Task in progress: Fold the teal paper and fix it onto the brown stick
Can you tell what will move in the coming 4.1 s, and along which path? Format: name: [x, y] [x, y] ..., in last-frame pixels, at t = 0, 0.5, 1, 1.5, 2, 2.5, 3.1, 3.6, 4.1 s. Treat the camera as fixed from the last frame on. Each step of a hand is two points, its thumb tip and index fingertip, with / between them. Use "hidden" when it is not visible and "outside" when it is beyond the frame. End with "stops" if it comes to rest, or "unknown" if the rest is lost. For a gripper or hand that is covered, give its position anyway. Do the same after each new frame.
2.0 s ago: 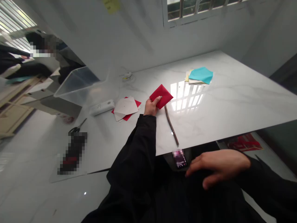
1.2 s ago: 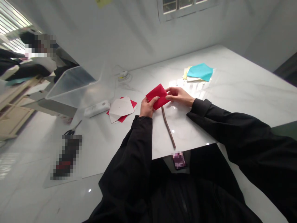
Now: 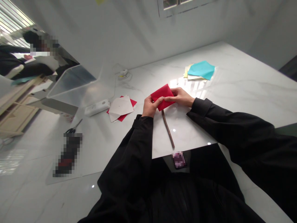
red paper sheet: [163, 97] [166, 95] [183, 90] [177, 95] [172, 92] [171, 93] [172, 93] [170, 92] [169, 92]
brown stick: [168, 128] [168, 128] [168, 128] [153, 106] [154, 108] [151, 114] [150, 120] [152, 123] [153, 123]
left hand: [165, 97]/[162, 94] [157, 92]/[157, 92] [162, 99]/[159, 97] [160, 96]/[157, 92] [167, 97]/[167, 90] [165, 94]/[167, 91] [167, 97]/[168, 92] [166, 95]/[168, 91] [166, 94]/[166, 90]
right hand: [164, 99]/[163, 96] [166, 97]/[164, 94] [181, 90]/[180, 93] [177, 95]/[177, 95] [171, 93]/[170, 93] [171, 93]/[170, 93] [170, 95]/[171, 93] [171, 95]/[168, 91] [170, 93]/[166, 91]

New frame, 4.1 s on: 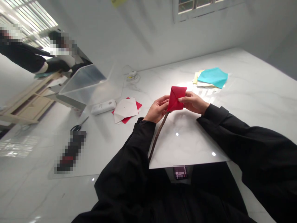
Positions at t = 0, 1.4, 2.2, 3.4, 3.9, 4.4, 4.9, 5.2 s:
red paper sheet: [177, 98] [179, 91] [163, 82] [176, 90] [173, 88] [172, 87] [170, 85] [169, 85]
brown stick: [158, 133] [163, 128] [162, 121] [163, 127] [163, 125] [165, 126] [163, 124] [162, 123]
small metal thumbtack: hidden hidden [164, 81] [177, 89] [175, 88] [173, 87] [170, 85] [171, 86]
left hand: [174, 102]/[174, 97] [171, 106]/[171, 103] [161, 100]/[160, 97] [169, 106]/[168, 102] [167, 104]/[166, 101] [167, 104]/[166, 100] [165, 102]/[164, 99] [165, 102]/[164, 100]
right hand: [178, 100]/[174, 97] [179, 89]/[177, 91] [177, 90]/[178, 105] [181, 87]/[181, 85] [179, 91]/[178, 89] [177, 94]/[177, 91] [183, 86]/[181, 97] [184, 84]/[183, 99]

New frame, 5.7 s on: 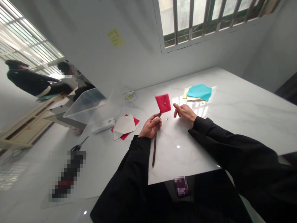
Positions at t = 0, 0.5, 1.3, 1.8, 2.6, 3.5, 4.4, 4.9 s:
red paper sheet: [163, 103] [164, 104] [163, 103] [162, 103] [149, 101] [156, 110] [153, 114] [158, 114]
brown stick: [155, 139] [155, 139] [156, 138] [156, 138] [168, 132] [173, 141] [177, 144] [183, 145]
small metal thumbtack: [165, 103] [165, 103] [164, 103] [163, 103] [150, 100] [156, 110] [154, 114] [159, 113]
left hand: [161, 118]/[159, 115] [160, 118]/[159, 115] [160, 118]/[160, 115] [160, 118]/[159, 115] [159, 116]/[157, 114] [152, 113]/[151, 111] [152, 112]/[152, 115] [157, 113]/[158, 113]
right hand: [172, 104]/[174, 114] [173, 103]/[173, 107] [168, 108]/[173, 121] [168, 111]/[169, 116] [165, 128]/[164, 131] [169, 141]/[171, 143] [170, 139]/[166, 141] [167, 112]/[167, 115]

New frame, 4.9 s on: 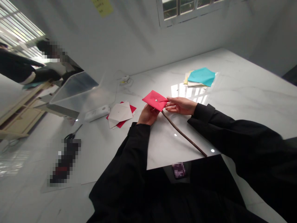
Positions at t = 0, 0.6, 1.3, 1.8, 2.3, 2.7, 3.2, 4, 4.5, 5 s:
red paper sheet: [155, 100] [156, 101] [157, 100] [161, 96] [159, 98] [159, 99] [158, 101] [162, 103] [152, 101] [153, 103]
brown stick: [181, 133] [179, 135] [177, 136] [178, 125] [181, 124] stops
small metal thumbtack: [156, 100] [157, 101] [158, 99] [161, 95] [160, 97] [159, 99] [159, 101] [163, 104] hidden hidden
left hand: [154, 99]/[155, 100] [156, 99]/[156, 99] [156, 97]/[155, 101] [157, 101]/[153, 100] [155, 98]/[154, 98] [157, 98]/[156, 98] [159, 100]/[156, 99] [164, 102]/[161, 101] [145, 96]/[146, 99] [145, 103]/[145, 97]
right hand: [165, 98]/[164, 102] [165, 104]/[165, 103] [164, 104]/[165, 102] [168, 98]/[170, 98] [166, 99]/[168, 99] [165, 101]/[168, 101] [165, 101]/[166, 99] [165, 105]/[164, 104] [171, 96]/[172, 97] [178, 96]/[176, 96]

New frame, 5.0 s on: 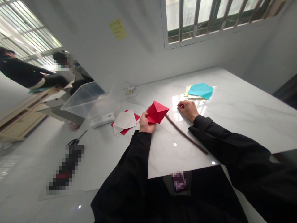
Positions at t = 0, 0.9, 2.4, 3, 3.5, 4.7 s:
red paper sheet: [157, 112] [159, 108] [162, 105] [163, 105] [163, 108] [151, 105]
left hand: [149, 112]/[150, 107] [151, 105]/[152, 106] [150, 101]/[155, 108] [152, 102]/[151, 99] [155, 105]/[156, 102] [143, 102]/[145, 102]
right hand: [180, 107]/[177, 107] [174, 104]/[172, 100] [170, 108]/[172, 100] [172, 106]/[173, 98] [170, 109]/[172, 98] [177, 101]/[178, 97]

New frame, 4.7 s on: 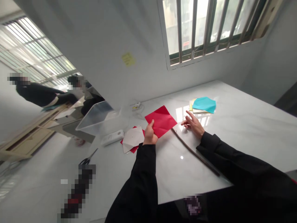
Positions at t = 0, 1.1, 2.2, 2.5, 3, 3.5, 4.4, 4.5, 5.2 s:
red paper sheet: [161, 121] [137, 137] stops
teal paper sheet: [205, 105] [205, 105] [205, 105] [205, 105] [205, 105] [205, 105] [203, 105] [204, 106] [190, 105]
left hand: [153, 119]/[154, 119] [140, 141]/[137, 134] [160, 123]/[161, 126] [161, 126]/[161, 133] [160, 126]/[160, 133] [160, 125]/[160, 133] [160, 126]/[160, 134] [160, 126]/[160, 134] [165, 125]/[164, 127]
right hand: [185, 117]/[185, 112] [183, 118]/[178, 122] [187, 115]/[184, 121] [186, 117]/[184, 119] [198, 112]/[200, 107] [202, 111]/[202, 108] [199, 110]/[203, 104] [198, 111]/[203, 105] [198, 103]/[195, 102]

